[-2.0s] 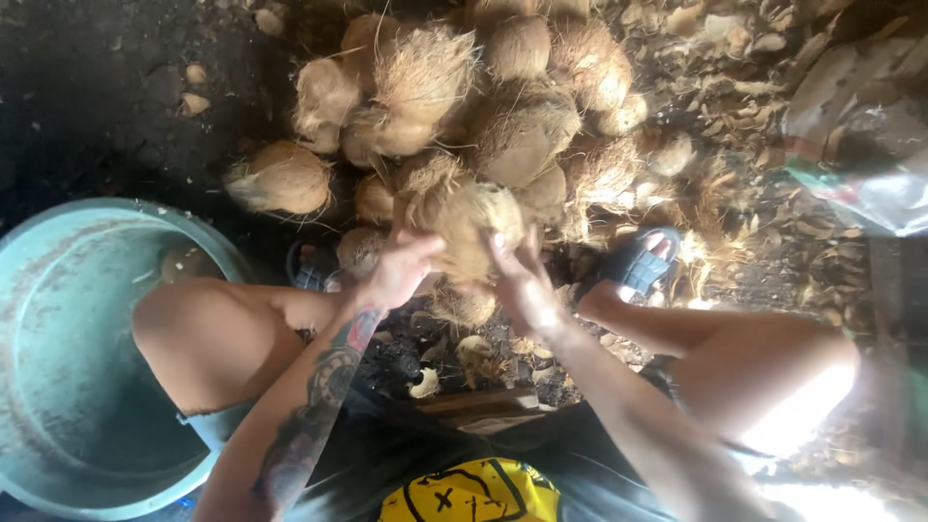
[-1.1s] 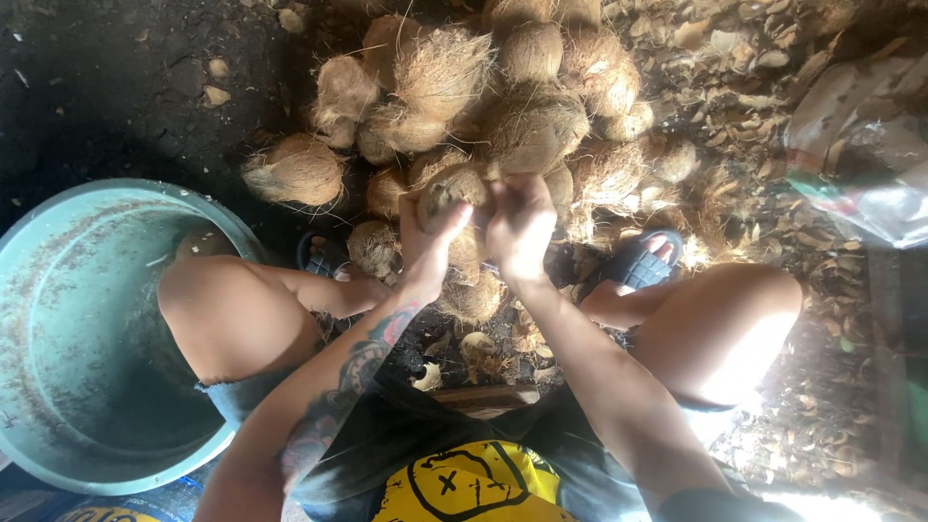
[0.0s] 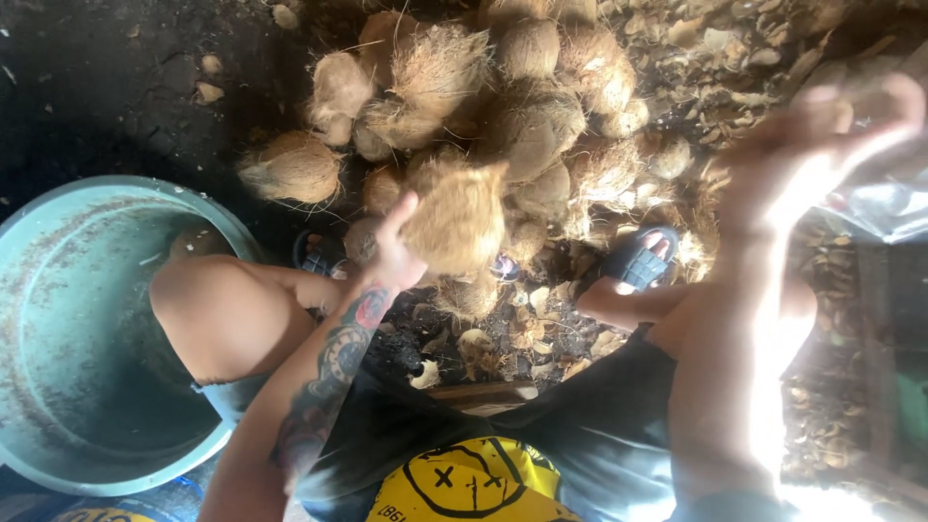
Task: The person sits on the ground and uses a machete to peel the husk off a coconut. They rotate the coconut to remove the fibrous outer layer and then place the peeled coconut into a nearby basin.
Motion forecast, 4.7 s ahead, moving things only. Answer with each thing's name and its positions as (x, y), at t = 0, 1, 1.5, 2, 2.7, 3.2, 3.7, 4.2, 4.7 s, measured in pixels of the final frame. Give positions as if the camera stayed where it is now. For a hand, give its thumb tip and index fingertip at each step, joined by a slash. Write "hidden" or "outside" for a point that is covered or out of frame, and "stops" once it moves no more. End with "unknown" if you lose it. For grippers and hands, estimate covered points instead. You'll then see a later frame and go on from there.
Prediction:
coconut: (455, 220) (458, 228) (479, 234) (457, 222) (453, 213) (462, 214) (447, 224) (419, 198) (388, 181)
left hand: (413, 200)/(457, 191) (451, 237)/(447, 219) (428, 197)/(479, 182) (452, 188)/(446, 184) (438, 177)/(442, 168) (441, 203)/(444, 171) (402, 215)/(415, 192) (361, 171)/(402, 155) (316, 156)/(362, 138)
right hand: (788, 88)/(804, 110) (506, 211)/(506, 199) (558, 167)/(554, 171) (461, 233)/(473, 223) (490, 199)/(488, 204) (521, 180)/(519, 159) (637, 219)/(649, 217) (480, 277)/(482, 241) (496, 254)/(496, 263)

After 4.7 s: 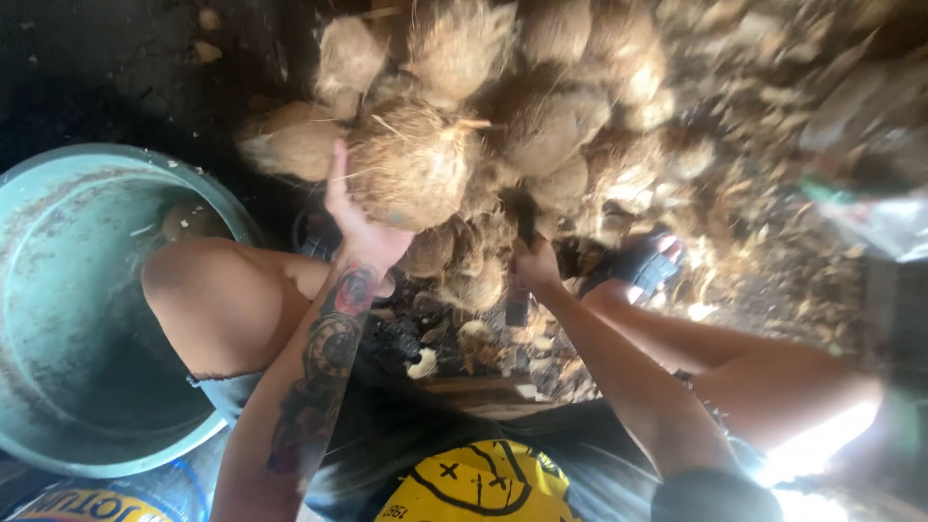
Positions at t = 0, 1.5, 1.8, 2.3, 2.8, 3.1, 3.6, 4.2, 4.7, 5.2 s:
coconut: (409, 167) (458, 238) (457, 239) (462, 238) (459, 248) (468, 245) (462, 253) (465, 224) (455, 237) (454, 238)
machete: (522, 239) outside (550, 342) (516, 350) (506, 327) (627, 410) (521, 322) (540, 329) (547, 403) outside
left hand: (335, 139)/(382, 118) (424, 217)/(447, 206) (421, 217)/(444, 206) (418, 213)/(439, 204) (440, 190)/(436, 191) (440, 213)/(454, 210) (431, 216)/(450, 214) (397, 211)/(463, 209) (413, 205)/(428, 202) (418, 208)/(437, 193)
right hand: (512, 242)/(510, 251) (538, 480)/(534, 497) (522, 410)/(513, 417) (509, 403)/(506, 406) (502, 393)/(499, 392) (529, 464)/(529, 468) (513, 395)/(506, 399) (511, 370)/(514, 365) (519, 400)/(513, 389) (546, 431)/(561, 447)

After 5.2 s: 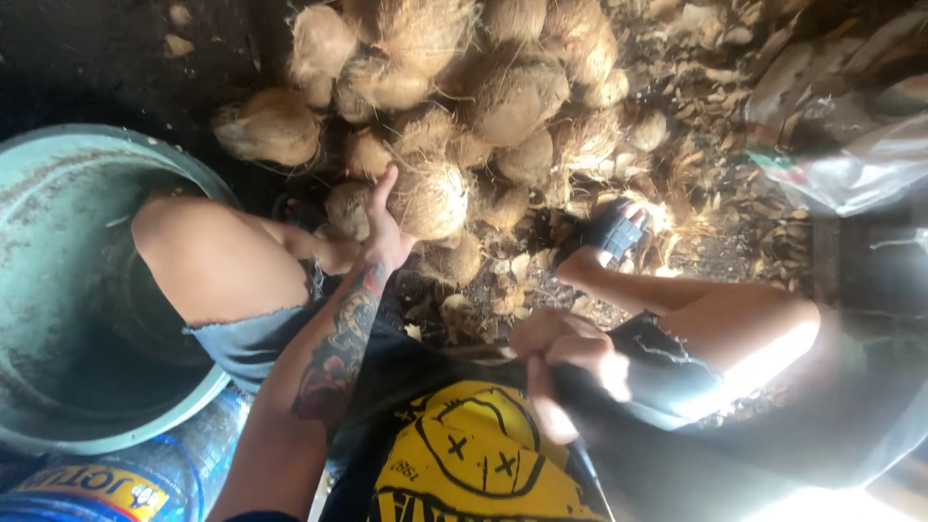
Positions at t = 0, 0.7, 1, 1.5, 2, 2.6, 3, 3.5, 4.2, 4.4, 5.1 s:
machete: (667, 449) (574, 389) (506, 252) (510, 293) (535, 335) (731, 421) (533, 270) (505, 284) (486, 244) stops
left hand: (393, 165)/(411, 159) (371, 163)/(397, 167) (371, 150)/(379, 148) (390, 168)/(409, 171) (387, 173)/(393, 167) (399, 178)/(420, 172) (389, 150)/(423, 151) (369, 158)/(398, 149) (403, 173)/(409, 165) (410, 168)/(413, 161) (392, 161)/(404, 154)
right hand: (521, 341)/(535, 353) (504, 334)/(508, 342) (501, 322)/(497, 337) (498, 312)/(497, 320) (485, 322)/(490, 327) (531, 355)/(546, 359) (506, 321)/(502, 323) (494, 326)/(496, 340) (500, 317)/(501, 320) (498, 306)/(498, 312) (504, 305)/(509, 318)

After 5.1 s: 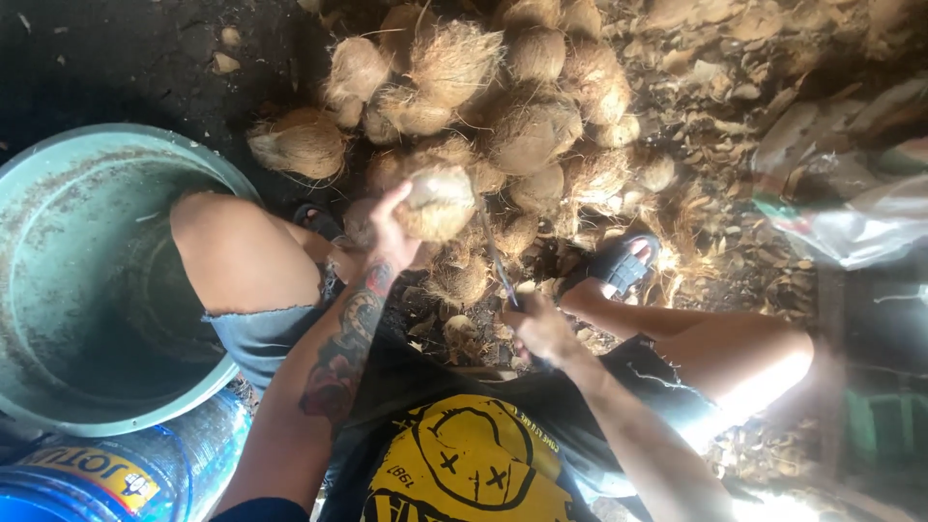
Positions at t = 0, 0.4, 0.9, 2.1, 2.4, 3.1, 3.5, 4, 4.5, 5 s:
machete: (497, 261) (562, 293) (516, 263) (600, 444) (507, 269) (516, 286) (504, 315) (580, 302) (520, 296) (516, 304)
left hand: (408, 173)/(419, 168) (394, 178)/(419, 179) (387, 162)/(428, 158) (407, 170)/(413, 188) (396, 150)/(421, 159) (397, 148)/(433, 160) (394, 172)/(419, 174) (400, 162)/(434, 163) (387, 153)/(406, 146) (398, 161)/(410, 155)
right hand: (504, 320)/(508, 333) (532, 336)/(532, 346) (505, 317)/(500, 326) (511, 351)/(512, 346) (489, 324)/(494, 335) (498, 328)/(496, 335) (487, 331)/(487, 333) (506, 325)/(504, 301) (499, 331)/(497, 332) (498, 325)/(508, 323)

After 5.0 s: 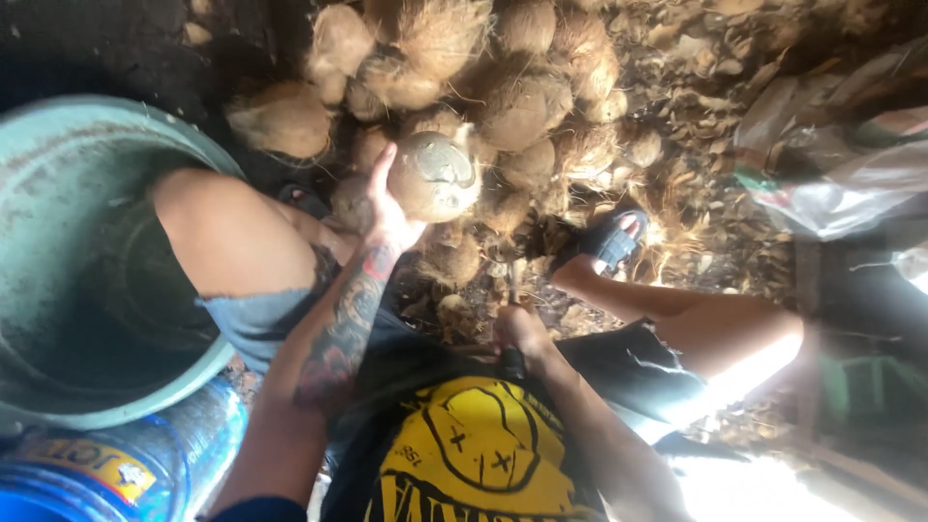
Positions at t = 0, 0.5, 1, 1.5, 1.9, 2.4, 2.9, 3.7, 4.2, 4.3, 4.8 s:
coconut: (434, 177) (435, 184) (438, 201) (437, 172) (432, 181) (436, 192) (443, 199) (434, 194) stops
machete: (512, 290) (496, 270) (711, 364) (535, 270) (518, 286) (469, 255) (456, 247) (497, 284) (524, 315) (498, 290) (569, 364)
left hand: (396, 145)/(405, 140) (411, 147)/(413, 148) (414, 161)/(410, 169) (411, 140)/(402, 137) (391, 146)/(407, 145) (424, 141)/(411, 162) (435, 147)/(427, 153) (399, 157)/(411, 162) (415, 157)/(403, 175) stops
right hand: (495, 311)/(504, 309) (493, 310)/(494, 306) (550, 348)/(551, 354) (499, 318)/(494, 317) (502, 298)/(497, 314) (494, 321)/(506, 291) (486, 321)/(505, 291) (483, 318)/(484, 320) (494, 315)/(485, 304) (492, 315)/(485, 311) (477, 300)/(483, 293)

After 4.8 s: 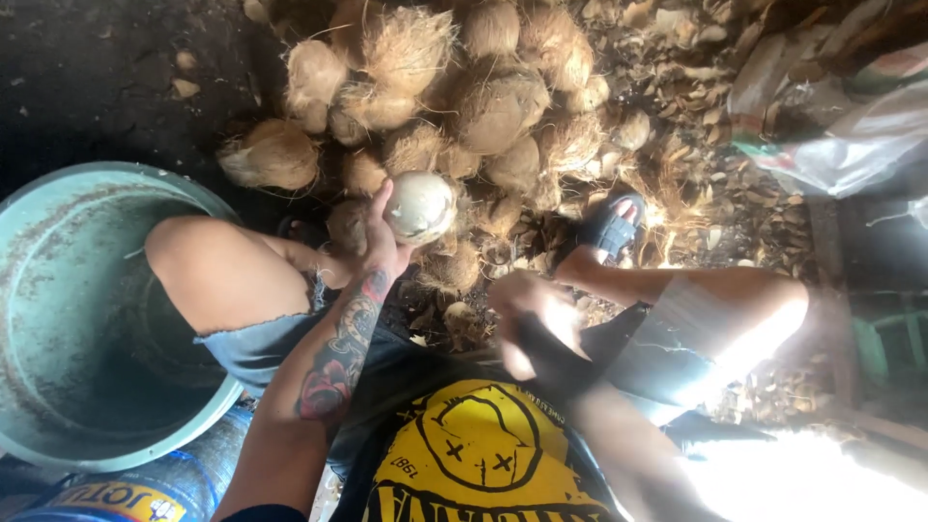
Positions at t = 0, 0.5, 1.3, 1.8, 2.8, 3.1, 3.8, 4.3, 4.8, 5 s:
coconut: (419, 207) (420, 213) (430, 218) (422, 211) (432, 219) (430, 212) (416, 201) (429, 187) (431, 206) (432, 203)
machete: (573, 362) (621, 258) (521, 316) (684, 361) (528, 279) (524, 320) (585, 252) (557, 244) (502, 290) (527, 270)
left hand: (390, 180)/(394, 191) (386, 181)/(397, 189) (407, 180)/(401, 199) (388, 178)/(401, 197) (393, 191)/(427, 196) (396, 178)/(424, 185) (371, 178)/(399, 179) (342, 163)/(388, 158) (399, 171)/(409, 183) (394, 172)/(408, 177)
right hand: (474, 309)/(480, 301) (511, 291)/(513, 300) (497, 314)/(496, 331) (514, 332)/(517, 341) (511, 321)/(504, 328) (514, 312)/(509, 321) (491, 343)/(500, 339) (533, 299)/(528, 307) (496, 335)/(502, 311) (513, 313)/(510, 316)

